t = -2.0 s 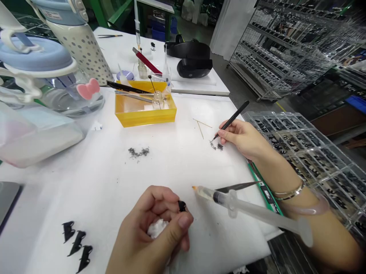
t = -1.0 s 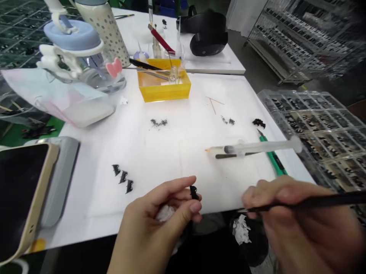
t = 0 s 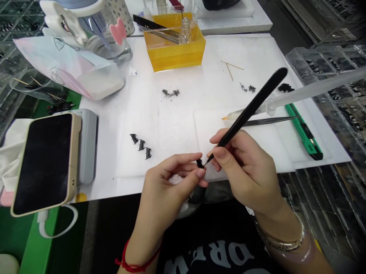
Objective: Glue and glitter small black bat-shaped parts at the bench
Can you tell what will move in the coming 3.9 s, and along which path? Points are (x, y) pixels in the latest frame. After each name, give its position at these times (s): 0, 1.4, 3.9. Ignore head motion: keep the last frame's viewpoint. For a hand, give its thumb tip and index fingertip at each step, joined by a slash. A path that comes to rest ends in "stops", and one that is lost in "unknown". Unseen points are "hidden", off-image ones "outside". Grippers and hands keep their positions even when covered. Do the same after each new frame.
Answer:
black fine-tipped tweezers: (246, 116) (247, 115) (194, 58)
right hand: (216, 152)/(211, 144) (217, 149)/(213, 143) (177, 81)/(183, 76)

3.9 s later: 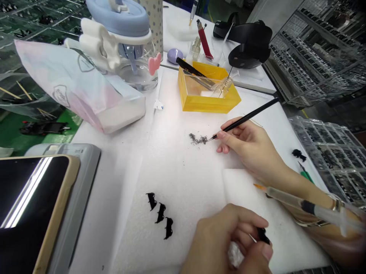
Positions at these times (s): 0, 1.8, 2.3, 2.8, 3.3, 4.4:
black fine-tipped tweezers: (244, 119) hidden outside outside outside outside
small black bat-shaped part: hidden (266, 240) (261, 241) (260, 240) (263, 240) (266, 250)
crumpled white tissue: hidden (239, 271) outside outside outside outside

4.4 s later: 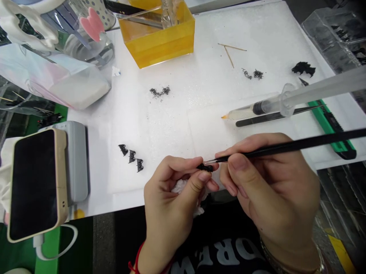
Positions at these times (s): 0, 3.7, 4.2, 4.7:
black fine-tipped tweezers: (289, 147) (179, 39) (180, 40) outside
right hand: (230, 161)/(243, 152) (165, 73)/(171, 64) (167, 74)/(171, 65) (226, 15)/(233, 3)

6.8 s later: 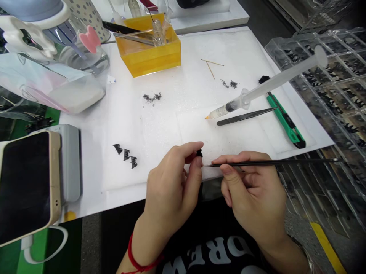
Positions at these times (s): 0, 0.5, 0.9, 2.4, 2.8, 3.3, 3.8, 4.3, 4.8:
black fine-tipped tweezers: (270, 162) (265, 162) (264, 161) (260, 172) (260, 175) (256, 171) (250, 167) (285, 161) (283, 153)
small black bat-shaped part: (199, 154) (196, 153) (194, 152) (163, 152) (164, 154) (165, 154) (166, 154) (183, 164) (196, 167)
crumpled white tissue: hidden hidden hidden (182, 208) (184, 210) (186, 206) (187, 203) (168, 196) (178, 192)
left hand: (197, 164)/(202, 147) (194, 163)/(198, 147) (193, 161)/(196, 146) (161, 152)/(165, 144) (163, 154)/(163, 144) unknown
right hand: (224, 168)/(234, 163) (220, 168)/(230, 163) (220, 167)/(230, 162) (214, 182)/(232, 171) (215, 185)/(232, 176) (210, 183)/(226, 175) (212, 177)/(227, 170) (223, 169)/(227, 164) (229, 162)/(242, 153)

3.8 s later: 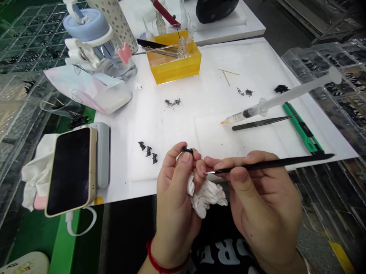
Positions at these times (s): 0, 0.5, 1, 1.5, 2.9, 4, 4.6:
black fine-tipped tweezers: (269, 164) (302, 164) (300, 156) (281, 151) (273, 149) (266, 150) (263, 149)
small black bat-shaped part: (188, 151) (202, 160) (213, 165) stops
crumpled white tissue: (206, 195) (189, 187) (196, 186) (193, 185) stops
left hand: (188, 151)/(187, 144) (208, 163)/(202, 155) (217, 167)/(213, 161) (215, 166)/(209, 162) (214, 167)/(210, 163) stops
right hand: (232, 172)/(247, 166) (239, 169)/(243, 164) (246, 162)/(260, 154) (229, 158)/(241, 153) (229, 159)/(238, 151) stops

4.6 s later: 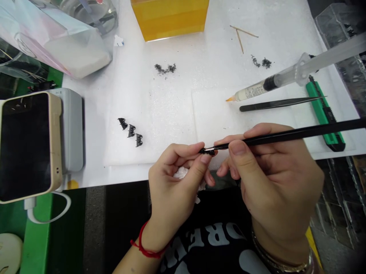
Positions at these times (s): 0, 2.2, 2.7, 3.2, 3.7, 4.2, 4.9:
black fine-tipped tweezers: (286, 135) outside (327, 37) (346, 138) (314, 108) (298, 110) (316, 132)
small black bat-shaped part: (208, 151) hidden (305, 45) hidden hidden hidden hidden
small black bat-shaped part: (139, 140) (139, 140) (139, 140) (136, 131) (139, 135) (159, 148) (194, 157)
crumpled white tissue: (181, 174) hidden hidden hidden hidden (117, 173) (177, 205)
right hand: (231, 145)/(243, 137) outside/(347, 75) (329, 29)/(320, 34) (294, 140)/(277, 138) (248, 116)/(251, 116) (239, 120)/(243, 120) (250, 142)/(263, 133)

